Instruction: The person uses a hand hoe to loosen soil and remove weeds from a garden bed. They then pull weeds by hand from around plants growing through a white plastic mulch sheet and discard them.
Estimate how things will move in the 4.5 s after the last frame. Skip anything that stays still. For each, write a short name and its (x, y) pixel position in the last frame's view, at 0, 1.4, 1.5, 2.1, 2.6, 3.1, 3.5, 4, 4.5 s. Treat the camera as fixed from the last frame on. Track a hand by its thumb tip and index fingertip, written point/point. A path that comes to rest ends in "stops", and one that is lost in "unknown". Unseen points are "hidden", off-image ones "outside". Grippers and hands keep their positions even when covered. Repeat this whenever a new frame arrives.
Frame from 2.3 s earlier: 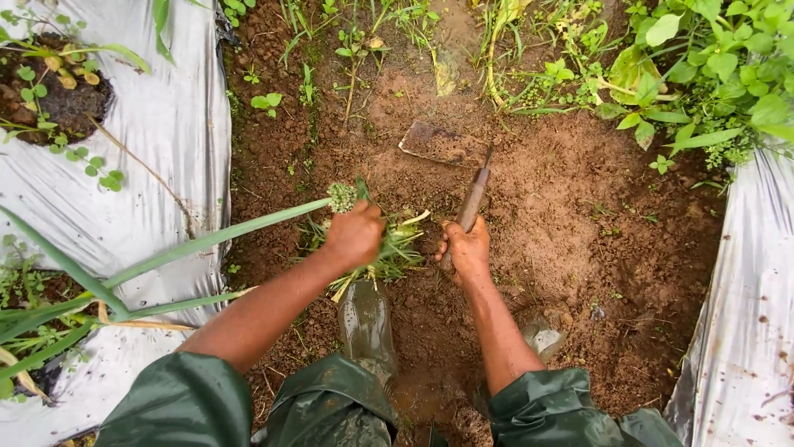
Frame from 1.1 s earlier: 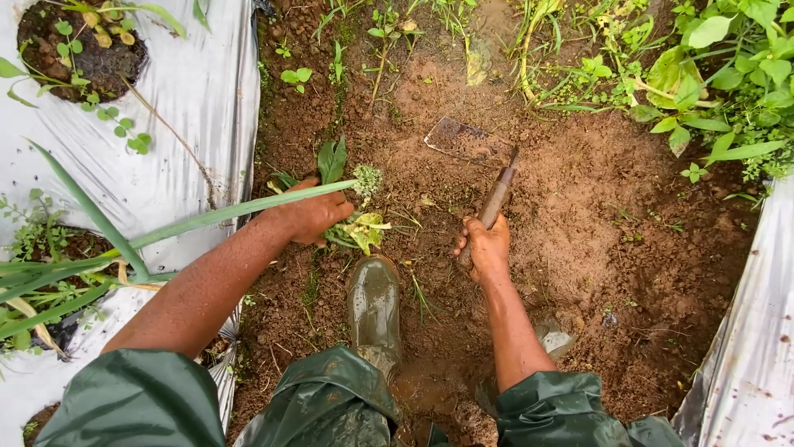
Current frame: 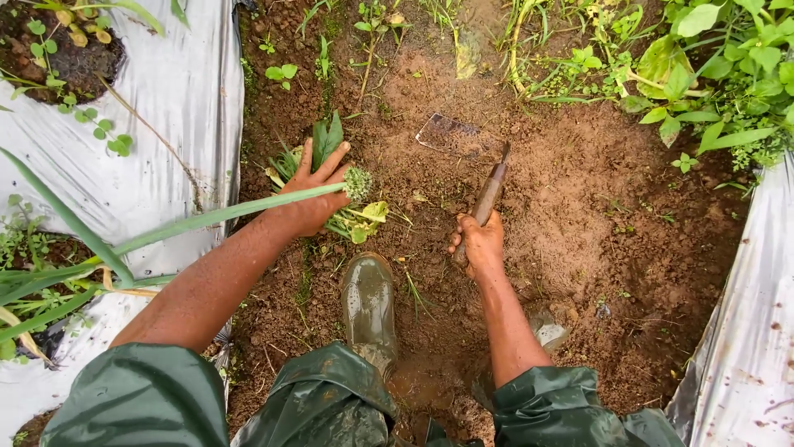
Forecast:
bunch of grassy weeds with yellowish leaves: (330, 199) (383, 190) (397, 256) (402, 266) (371, 164) (376, 152) (388, 100) (366, 236) (372, 187)
left hand: (322, 212)/(335, 205) (390, 177)/(396, 182) (398, 247)/(424, 254) (388, 264)/(403, 264) (361, 163)/(365, 162) (360, 152)/(366, 145) (368, 115)/(379, 106) (350, 245)/(360, 221) (355, 179)/(361, 173)

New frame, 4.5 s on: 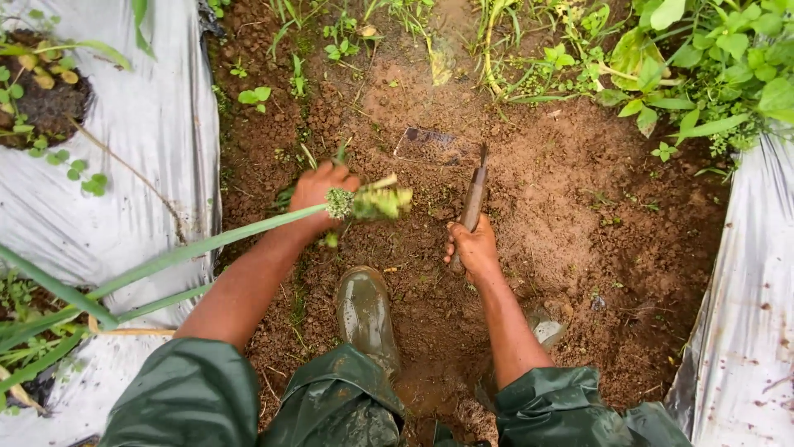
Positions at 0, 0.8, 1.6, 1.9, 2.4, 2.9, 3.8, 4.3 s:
hand hoe with wooden handle: (479, 181) (477, 182) (491, 181) (500, 182) (501, 181) (519, 185) (524, 212) (524, 212)
bunch of grassy weeds with yellowish leaves: (356, 200) (346, 217) (352, 126) (341, 150) (352, 116) (419, 211) (544, 167) (706, 341)
left hand: (338, 194)/(344, 187) (327, 211)/(346, 183) (333, 158)/(333, 128) (320, 172)/(333, 150) (325, 138)/(342, 115) (405, 197)/(422, 203) (551, 211)/(542, 130) (696, 376)/(704, 336)
right hand: (454, 225)/(461, 220) (454, 225)/(463, 219) (463, 223)/(472, 218) (470, 221)/(479, 218) (468, 222)/(477, 214) (485, 221)/(492, 221) (708, 255)/(735, 199) (739, 431)/outside

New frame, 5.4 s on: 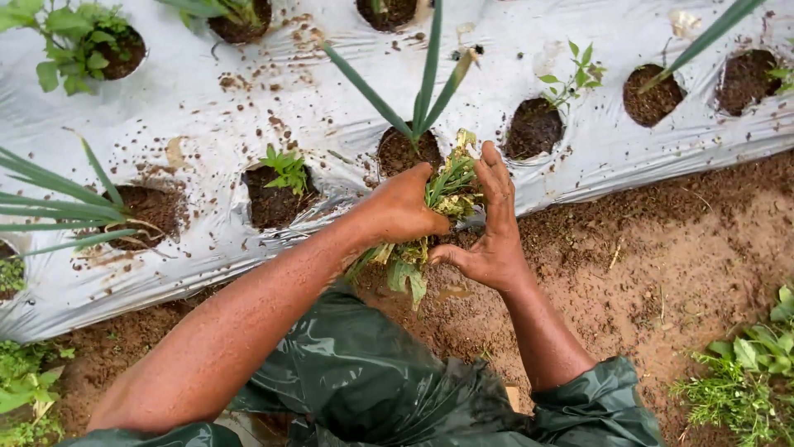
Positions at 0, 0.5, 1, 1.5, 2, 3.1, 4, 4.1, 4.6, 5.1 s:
bunch of grassy weeds with yellowish leaves: (432, 211) (568, 250) (645, 353) hidden hidden hidden hidden hidden hidden hidden
small green weed sprigs: (6, 273) (6, 273) (6, 273) (6, 273) (6, 273) (6, 273) outside outside outside outside
left hand: (454, 231)/(427, 175) (593, 276)/(544, 227) (651, 358)/(657, 335) (438, 249)/(453, 218) (91, 364)/(76, 385) (12, 295)/outside outside outside outside (17, 301)/(13, 309)
right hand: (425, 259)/(477, 159) (547, 292)/(612, 244) (652, 356)/(650, 359) (672, 351)/(667, 343) (486, 283)/(462, 252) (59, 130)/(54, 119) (138, 118)/(144, 117) (141, 119)/(146, 116) (143, 124)/(148, 113) (142, 127)/(148, 115)

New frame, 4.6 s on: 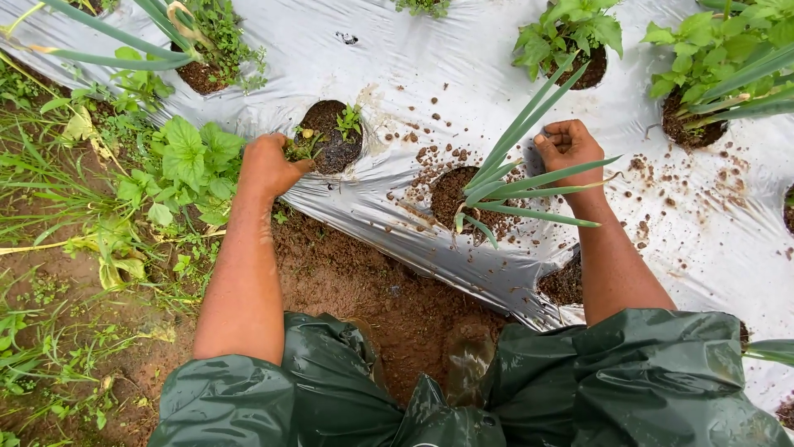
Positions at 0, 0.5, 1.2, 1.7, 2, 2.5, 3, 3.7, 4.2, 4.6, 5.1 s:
small green weed sprigs: (298, 148) (300, 151) (295, 149) (292, 132) (294, 119) (339, 116) (325, 99) (330, 135) (305, 104) (364, 142) (646, 319)
left hand: (302, 163)/(291, 151) (309, 168)/(299, 170) (296, 161)/(300, 144) (290, 135)/(294, 125) (292, 123)/(296, 121) (338, 123)/(339, 115) (328, 104)/(328, 112) (327, 150)/(332, 133) (319, 118)/(315, 116) (376, 165)/(370, 164) (634, 336)/(623, 327)
right hand: (539, 135)/(550, 131) (536, 137)/(549, 132) (535, 140)/(549, 133) (534, 142)/(549, 133) (534, 142)/(549, 133) (532, 143)/(547, 134) (531, 143)/(547, 134) (530, 145)/(547, 136) (526, 144)/(543, 134) (563, 147)/(574, 132) (708, 355)/(722, 302)

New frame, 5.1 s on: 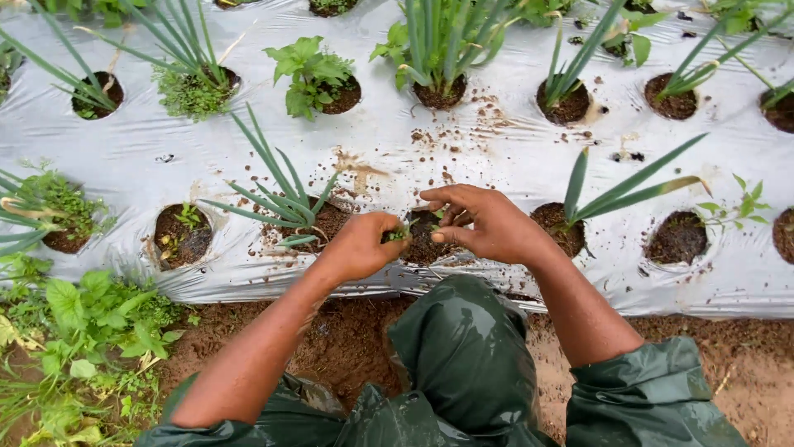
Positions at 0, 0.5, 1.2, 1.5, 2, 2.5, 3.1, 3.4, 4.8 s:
small green weed sprigs: (399, 232) (649, 302) (690, 379) hidden hidden hidden hidden hidden hidden
broad-leaved green weed: (309, 75) (309, 75) (309, 75) (309, 75) (309, 75) (310, 69) (314, 69) (319, 69) (312, 107)
left hand: (402, 248)/(403, 247) (666, 323)/(654, 278) (372, 290)/(365, 287) (285, 245)/(277, 238) (278, 200)/(260, 168) (282, 191)/(268, 165) (284, 190)/(269, 164) stops
right hand: (435, 233)/(425, 194) (643, 312)/(651, 298) (688, 390)/(689, 385) (665, 364)/(700, 366) (396, 153)/(394, 146) (329, 108)/(333, 104) (321, 103)/(325, 88) (318, 103)/(330, 104) (300, 102)/(313, 95)

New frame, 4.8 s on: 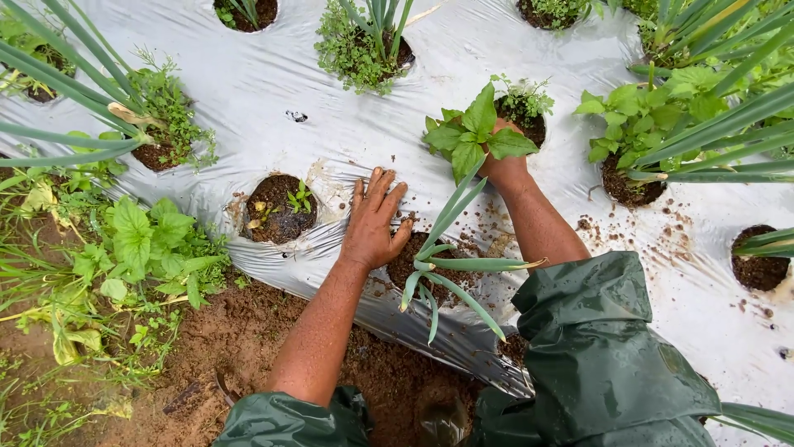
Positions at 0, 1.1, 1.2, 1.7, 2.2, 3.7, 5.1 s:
broad-leaved green weed: (476, 134) (498, 90) (501, 92) (457, 107) (450, 112) (528, 110) (581, 83)
right hand: (463, 119)/(477, 115) (481, 102)/(475, 105) (484, 101)/(478, 99) (461, 125)/(459, 125) (457, 132)/(459, 130) (530, 117)/(518, 113) (565, 96)/(542, 100)

